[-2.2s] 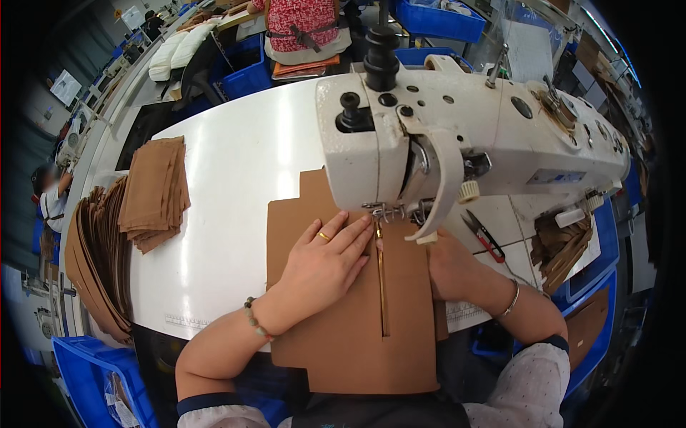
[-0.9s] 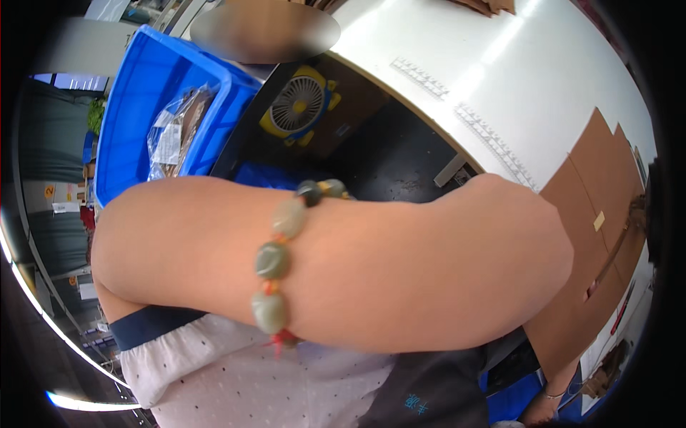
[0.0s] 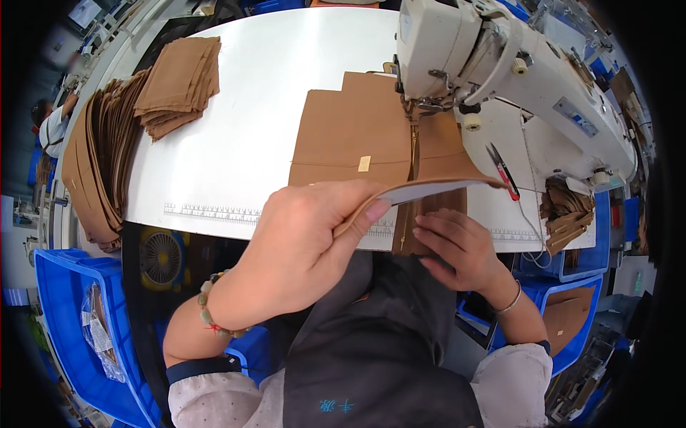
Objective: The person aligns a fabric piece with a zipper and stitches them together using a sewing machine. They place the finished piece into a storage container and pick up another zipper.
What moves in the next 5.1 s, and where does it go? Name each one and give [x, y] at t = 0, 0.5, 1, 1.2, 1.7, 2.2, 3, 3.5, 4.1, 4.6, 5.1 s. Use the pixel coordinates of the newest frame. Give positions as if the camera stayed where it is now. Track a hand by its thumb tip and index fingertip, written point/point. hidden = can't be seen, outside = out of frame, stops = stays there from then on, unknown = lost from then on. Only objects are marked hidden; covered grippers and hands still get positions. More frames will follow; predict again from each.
brown fabric panel with zipper slot: [370, 160] [373, 155] [377, 158] [380, 160] [378, 190] stops
gold zipper with brown backing: [414, 177] [415, 174] [415, 181] [414, 181] [413, 185] stops
left hand: [375, 215]/[379, 208] [380, 202]/[371, 209] [386, 209]/[386, 204] [384, 214]/[387, 204] [378, 280]/[407, 250] [385, 283]/[411, 254] [406, 324]/[398, 259] [391, 237]/[401, 208] [397, 187]/[397, 136] stops
right hand: [422, 261]/[416, 231] [415, 247]/[421, 232] [416, 252]/[419, 240] [414, 252]/[420, 242] [422, 275]/[417, 256] [416, 282]/[408, 267] [460, 247]/[471, 244] [413, 207]/[412, 151] [413, 209]/[420, 149] [423, 209]/[434, 155] [633, 144]/[628, 150]

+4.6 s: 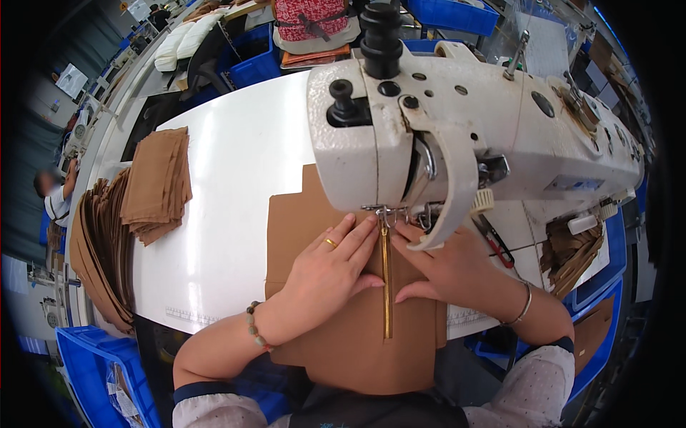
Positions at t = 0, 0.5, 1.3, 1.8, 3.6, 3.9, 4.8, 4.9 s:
right hand: [404, 300]/[410, 243] [636, 138]/[631, 144] [643, 173]/[636, 167] [637, 185]/[633, 177] [645, 157]/[641, 155] [635, 206]/[635, 184] [405, 218]/[410, 215] [401, 217]/[406, 215]

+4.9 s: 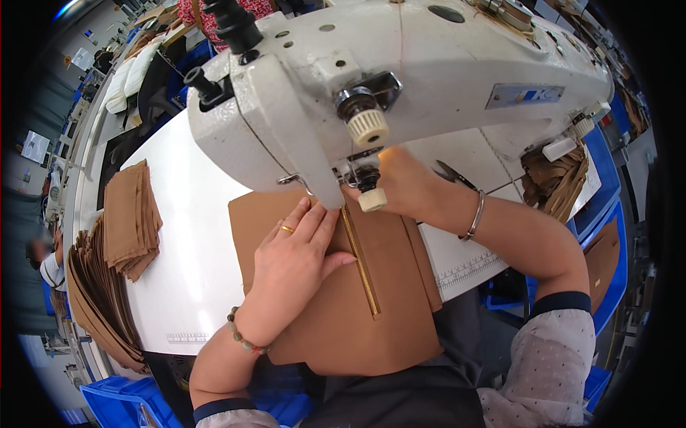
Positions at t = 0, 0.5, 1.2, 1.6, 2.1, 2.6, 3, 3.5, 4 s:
gold zipper with brown backing: [361, 262] [361, 264] [358, 263] [357, 263] [351, 267] [348, 266] [352, 268] [360, 262] [363, 254]
right hand: [360, 188]/[366, 185] [374, 213]/[380, 207] [353, 191]/[354, 187] [351, 184]/[353, 182] [352, 186]/[361, 181] [350, 184]/[355, 183] [363, 192]/[368, 190] [369, 194]/[373, 190] [593, 91]/[589, 97]

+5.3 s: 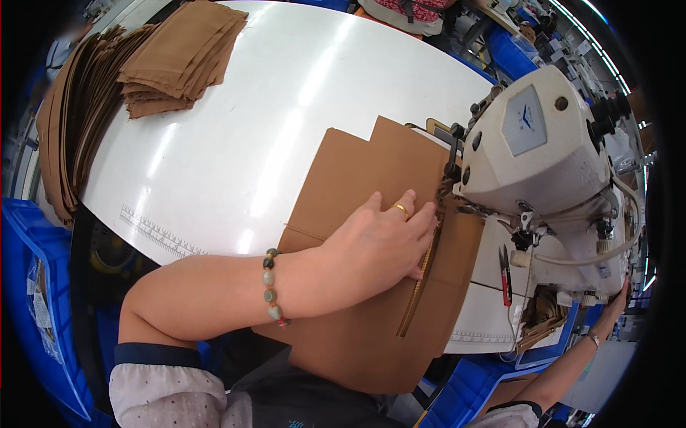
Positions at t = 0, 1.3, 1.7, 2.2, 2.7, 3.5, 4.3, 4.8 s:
left hand: [415, 271]/[428, 216] [400, 268]/[424, 217] [397, 272]/[424, 236] [398, 274]/[423, 240] [401, 278]/[418, 241] [409, 271]/[423, 238] [406, 277]/[412, 211] [406, 274]/[416, 214]
right hand: [626, 278]/[620, 275] [599, 303]/[601, 287] [433, 252]/[439, 238] [438, 249]/[437, 225] [614, 306]/[619, 297] [605, 298]/[606, 287] [416, 268]/[431, 228] [416, 267]/[432, 232]

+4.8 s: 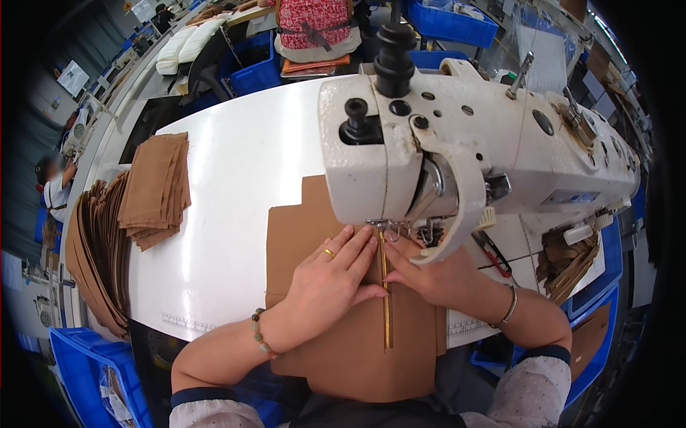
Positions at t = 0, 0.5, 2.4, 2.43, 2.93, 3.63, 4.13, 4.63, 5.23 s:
right hand: [392, 282]/[389, 248] [436, 221]/[447, 229] [389, 273]/[385, 233] [390, 274]/[385, 235] [396, 286]/[388, 253] [394, 284]/[389, 253] [394, 284]/[389, 253] [399, 284]/[391, 254] [419, 233]/[415, 214]

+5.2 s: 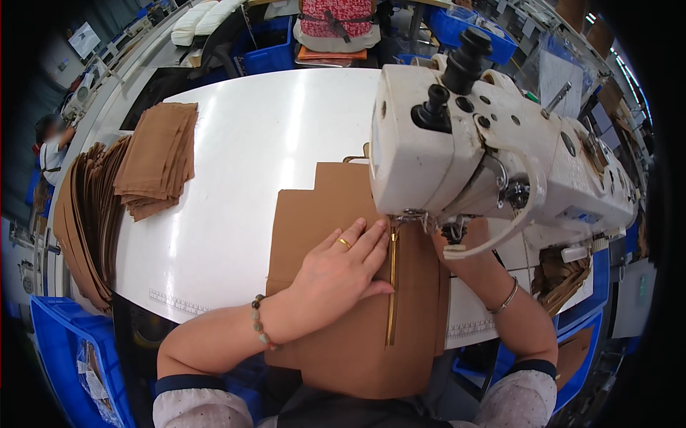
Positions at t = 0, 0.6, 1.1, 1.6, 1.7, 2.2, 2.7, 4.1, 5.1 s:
right hand: [424, 234]/[424, 214] [402, 261]/[391, 248] [397, 270]/[396, 238] [646, 225]/[642, 218] [650, 211]/[647, 207] [640, 204]/[635, 201] [643, 207]/[637, 202] [635, 219]/[631, 213] [633, 221]/[628, 214]

